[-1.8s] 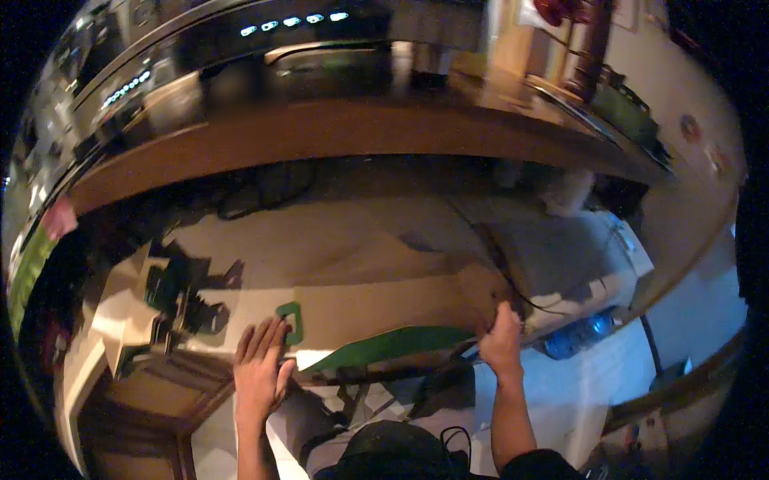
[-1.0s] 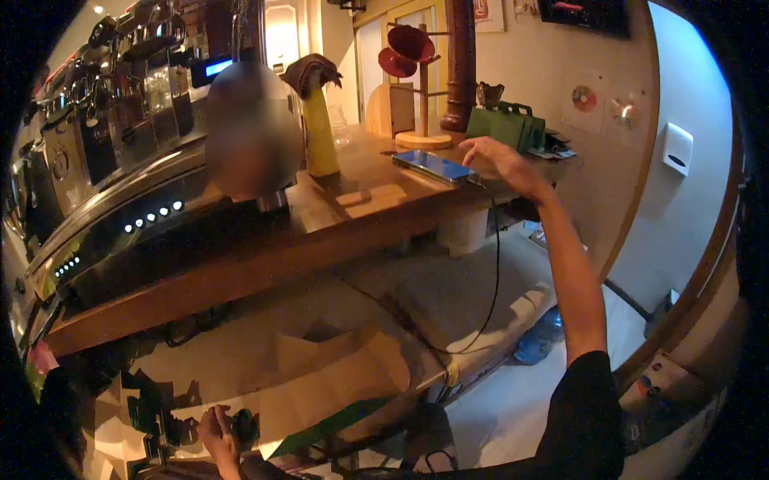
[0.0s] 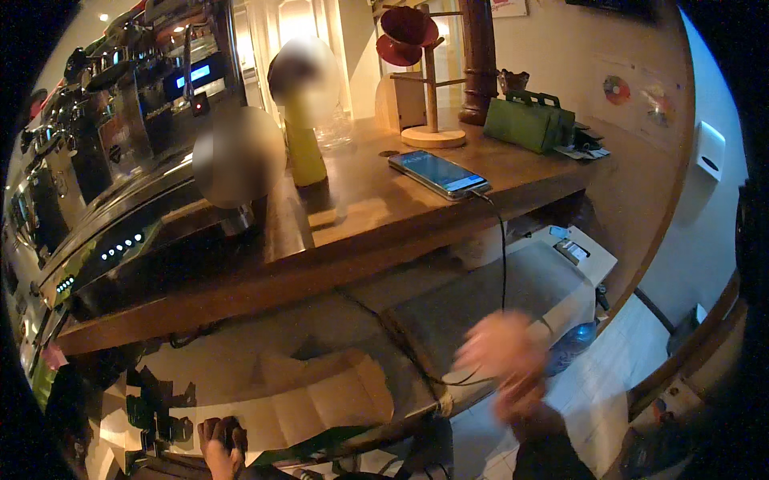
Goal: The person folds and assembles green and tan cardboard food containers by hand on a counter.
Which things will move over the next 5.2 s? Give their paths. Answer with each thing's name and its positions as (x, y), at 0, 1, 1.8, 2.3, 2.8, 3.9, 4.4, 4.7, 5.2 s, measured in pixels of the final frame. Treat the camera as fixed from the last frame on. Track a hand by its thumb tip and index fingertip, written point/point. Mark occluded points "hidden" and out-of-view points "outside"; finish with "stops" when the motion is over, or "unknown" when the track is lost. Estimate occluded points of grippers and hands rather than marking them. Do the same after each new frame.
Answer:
green and tan cardboard food container: (306, 412) (306, 399) (299, 427) (311, 429) (331, 414) (327, 411) (324, 399) (307, 410) (302, 408)
left hand: (230, 440)/(225, 421) (255, 451)/(235, 430) outside/(259, 462) (253, 435)/(229, 394) (299, 435)/(276, 392) (300, 448)/(288, 428) (306, 428)/(283, 405) (289, 418)/(270, 390) (264, 386)/(256, 369)
right hand: (493, 386)/(463, 352) (345, 444)/(344, 404) (360, 445)/(344, 445) (400, 422)/(380, 414) (367, 418)/(353, 365) (370, 403)/(367, 365) (353, 399)/(356, 362) (327, 402)/(344, 357) (324, 412)/(342, 372)

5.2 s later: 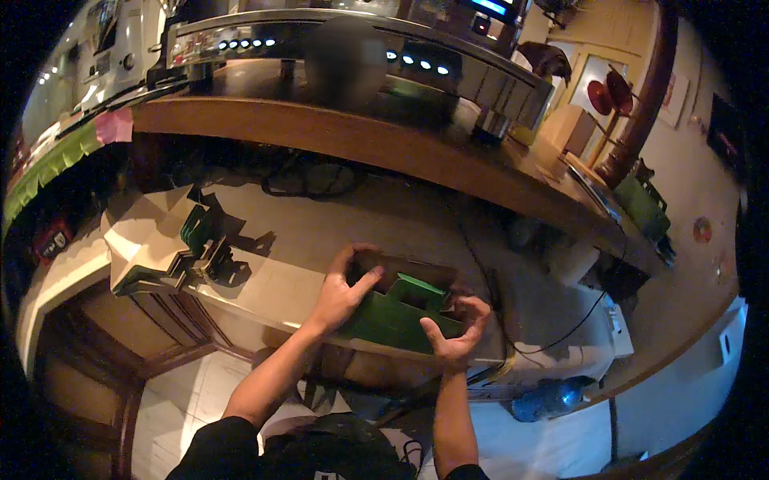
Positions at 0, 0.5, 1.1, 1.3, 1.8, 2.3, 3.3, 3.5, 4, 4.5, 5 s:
green and tan cardboard food container: (402, 308) (399, 316) (399, 317) (399, 316) (398, 316) (399, 320) (384, 321) (378, 321) (381, 319) (394, 314) (396, 311)
left hand: (380, 271)/(373, 252) (384, 270)/(380, 267) (388, 278)/(379, 269) (393, 278)/(382, 268) (395, 285)/(384, 269) (392, 301)/(388, 283) (361, 309)/(354, 291) (358, 308)/(349, 293) (364, 307)/(355, 286) (375, 313)/(366, 282) (380, 317)/(366, 277)
right hand: (417, 322)/(464, 292) (429, 307)/(435, 288) (430, 298)/(434, 288) (430, 297)/(435, 289) (430, 297)/(446, 277) (427, 305)/(439, 294) (415, 319)/(427, 300) (410, 315)/(421, 301) (404, 317)/(419, 301) (407, 322)/(437, 286) (396, 328)/(444, 286)

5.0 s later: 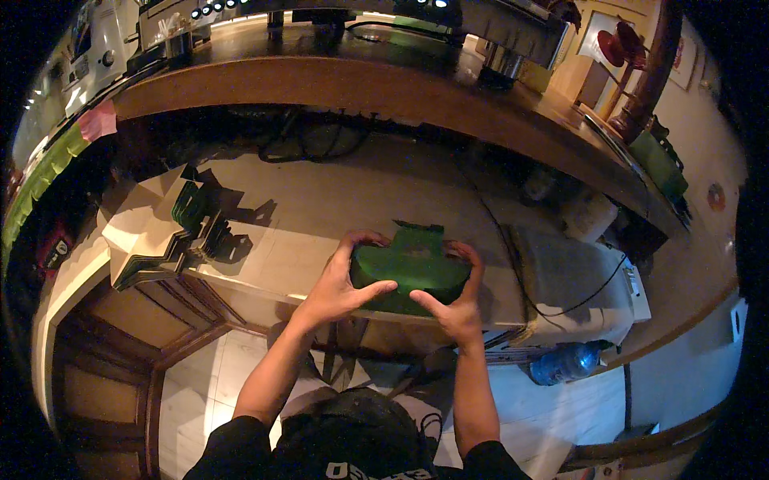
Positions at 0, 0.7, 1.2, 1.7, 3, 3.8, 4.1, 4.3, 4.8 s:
right hand: (410, 293)/(459, 244) (414, 285)/(455, 247) (410, 291)/(453, 246) (413, 291)/(453, 249) (426, 286)/(470, 238) (416, 287)/(461, 244) (419, 292)/(461, 249) (418, 293)/(460, 249) (415, 297)/(462, 249)

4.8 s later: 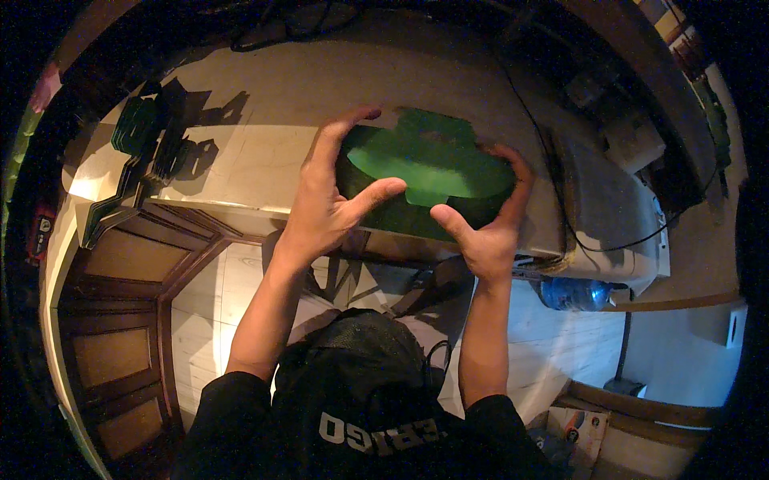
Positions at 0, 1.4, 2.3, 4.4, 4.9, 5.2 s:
green and tan cardboard food container: (424, 178) (427, 179) (429, 175) (418, 192) (427, 210) (427, 207)
left hand: (403, 183)/(368, 112) (404, 176)/(368, 120) (404, 177)/(372, 124) (376, 217)/(366, 181) (391, 218)/(375, 153) (410, 169)/(405, 147)
right hand: (430, 208)/(499, 148) (446, 217)/(503, 200) (506, 182)/(564, 158) (430, 246)/(492, 188) (471, 211)/(487, 184) (472, 211)/(482, 171)

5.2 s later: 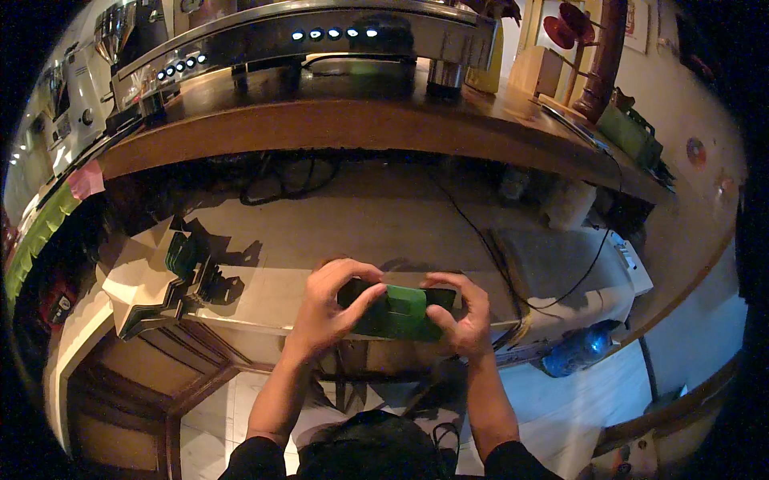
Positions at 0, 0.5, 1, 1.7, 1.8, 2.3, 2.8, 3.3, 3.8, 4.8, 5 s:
green and tan cardboard food container: (396, 311) (393, 306) (393, 306) (392, 306) (392, 306) (399, 308) (391, 311) (440, 310) (658, 149) (622, 127) (623, 135)
left hand: (380, 289)/(375, 275) (377, 293)/(380, 273) (378, 293)/(380, 267) (373, 281)/(373, 266) (373, 279)/(369, 270) (380, 289)/(375, 283) (366, 296)/(356, 288) (385, 333)/(361, 263) (382, 318)/(363, 256) (379, 323)/(371, 266) (379, 324)/(370, 268)
right hand: (427, 307)/(429, 279) (411, 294)/(415, 273) (412, 290)/(415, 267) (417, 289)/(417, 274) (416, 289)/(418, 278) (418, 295)/(422, 284) (407, 296)/(414, 272) (441, 356)/(472, 322) (654, 179)/(677, 179) (629, 159)/(625, 152) (636, 163)/(631, 153)

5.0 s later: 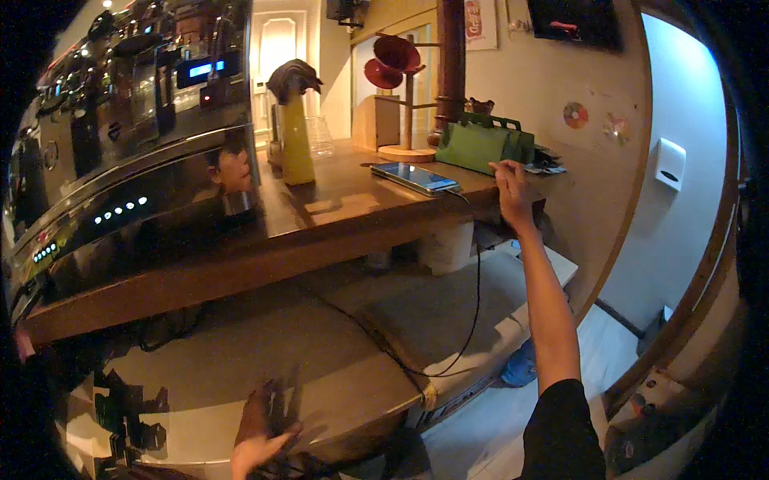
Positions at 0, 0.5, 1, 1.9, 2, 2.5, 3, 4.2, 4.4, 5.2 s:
green and tan cardboard food container: (88, 426) (88, 426) (88, 426) (98, 436) (83, 417) (245, 410) (274, 402) (279, 392) (282, 392) (270, 385)
left hand: (293, 436)/(263, 389) (308, 421)/(288, 392) (127, 458)/(113, 442) unknown
right hand: (499, 172)/(492, 165) (523, 170)/(519, 164) (357, 405)/(345, 387) (333, 426)/(316, 406) (333, 427)/(316, 407) (373, 389)/(372, 362) (322, 456)/(310, 425) (292, 418)/(290, 381) (314, 416)/(311, 382) (398, 150)/(405, 157)

